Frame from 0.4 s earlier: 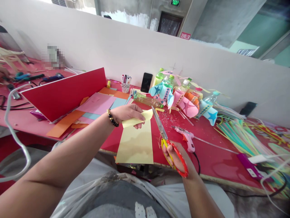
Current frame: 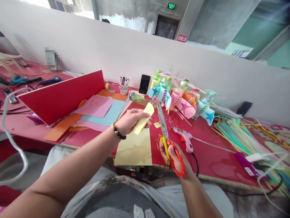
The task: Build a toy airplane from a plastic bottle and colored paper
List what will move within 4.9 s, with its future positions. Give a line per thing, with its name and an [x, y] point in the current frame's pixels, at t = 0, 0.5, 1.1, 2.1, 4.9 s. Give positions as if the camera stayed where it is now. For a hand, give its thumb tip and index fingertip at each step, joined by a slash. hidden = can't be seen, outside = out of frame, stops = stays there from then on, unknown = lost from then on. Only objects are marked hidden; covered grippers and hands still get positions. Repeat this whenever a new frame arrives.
small folded yellow paper: [144, 119] [154, 120] [154, 122] [155, 122] [149, 129]
left hand: [151, 116]/[149, 120] [159, 116]/[159, 118] [160, 117]/[160, 120] [161, 117]/[161, 119] [155, 124]/[155, 124]

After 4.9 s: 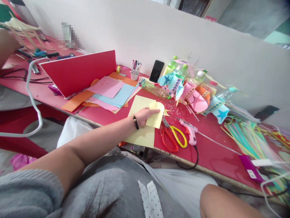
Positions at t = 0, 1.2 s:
left hand: [162, 111]/[162, 112] [157, 106]/[157, 106]

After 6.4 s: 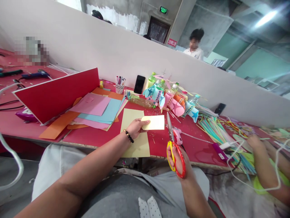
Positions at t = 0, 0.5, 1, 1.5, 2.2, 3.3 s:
red and yellow scissors: [173, 144] [162, 141] [166, 141] stops
small folded yellow paper: [153, 123] [153, 122] [155, 128] [146, 117] [136, 129] [148, 117]
large yellow paper sheet: [136, 139] [136, 139] [136, 139] [136, 139] [138, 135] [145, 117]
left hand: [151, 121]/[151, 121] [151, 121]/[150, 120] [155, 125]/[153, 124] [146, 115]/[143, 116] [131, 167]/[138, 137] [150, 126]/[145, 132]
right hand: [175, 147]/[169, 154] [161, 142]/[163, 139] [163, 127]/[165, 132] [162, 134]/[162, 135] [160, 142]/[163, 137] [161, 135]/[162, 132]

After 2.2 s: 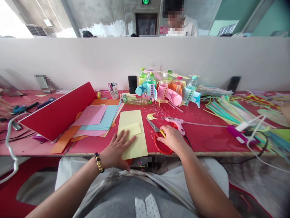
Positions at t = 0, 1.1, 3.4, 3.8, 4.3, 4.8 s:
small folded yellow paper: [130, 130] [137, 115] [162, 109] [154, 109] [154, 108] [152, 112]
large yellow paper sheet: [132, 136] [131, 116] [149, 113] [151, 113] stops
left hand: [131, 168]/[134, 137] [139, 124]/[138, 131] [159, 108]/[157, 111] [153, 118]/[155, 114] [153, 118]/[153, 113] [150, 113]/[151, 115]
right hand: [159, 138]/[161, 132] [157, 131]/[158, 127] [182, 128]/[183, 128] [185, 128]/[182, 126] [183, 130]/[181, 128] [182, 130]/[182, 129]

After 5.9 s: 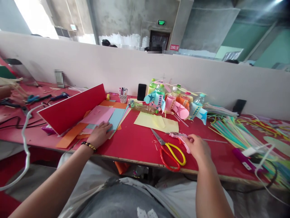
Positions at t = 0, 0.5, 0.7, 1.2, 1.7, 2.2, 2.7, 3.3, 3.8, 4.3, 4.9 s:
light blue paper sheet: [115, 118] [115, 120] [112, 117] [107, 94] [134, 127] [131, 142] [130, 143] [129, 140] stops
left hand: [112, 130]/[112, 125] [114, 131]/[112, 132] [109, 124]/[105, 130] [106, 105]/[105, 104] [117, 139]/[125, 140] [113, 150]/[116, 154] [110, 159]/[115, 153] [114, 155]/[114, 155] [116, 148]/[112, 150] stops
right hand: [183, 137]/[187, 139] [166, 140]/[167, 140] [164, 141]/[164, 142] [165, 140]/[164, 141] [163, 141]/[163, 143] [150, 163]/[147, 146] [148, 161]/[145, 151] [149, 154]/[149, 157] [149, 149]/[150, 153] stops

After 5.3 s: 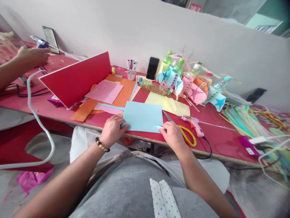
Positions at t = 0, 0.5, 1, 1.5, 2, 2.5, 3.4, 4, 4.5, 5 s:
light blue paper sheet: [143, 117] [143, 117] [143, 117] [142, 117] [144, 107] [118, 71] [107, 80] [114, 80] [126, 86] [126, 86]
pink paper sheet: [105, 91] [105, 91] [105, 91] [105, 91] [105, 91] [105, 91] [105, 91] [124, 88] [158, 107] [152, 123]
left hand: [129, 124]/[125, 128] [129, 124]/[124, 127] [137, 131]/[144, 128] [146, 139]/[150, 129] [135, 111]/[136, 112] [118, 80]/[119, 80] [122, 96]/[117, 96] [122, 91]/[119, 90] [147, 112]/[152, 112] [138, 130]/[147, 126]
right hand: [161, 128]/[163, 133] [161, 128]/[162, 133] [160, 128]/[162, 131] [161, 129]/[163, 132] [168, 128]/[170, 122] [160, 138]/[158, 130] [159, 138]/[155, 131] [158, 138]/[155, 132] [171, 134]/[179, 121] [161, 136]/[159, 139]

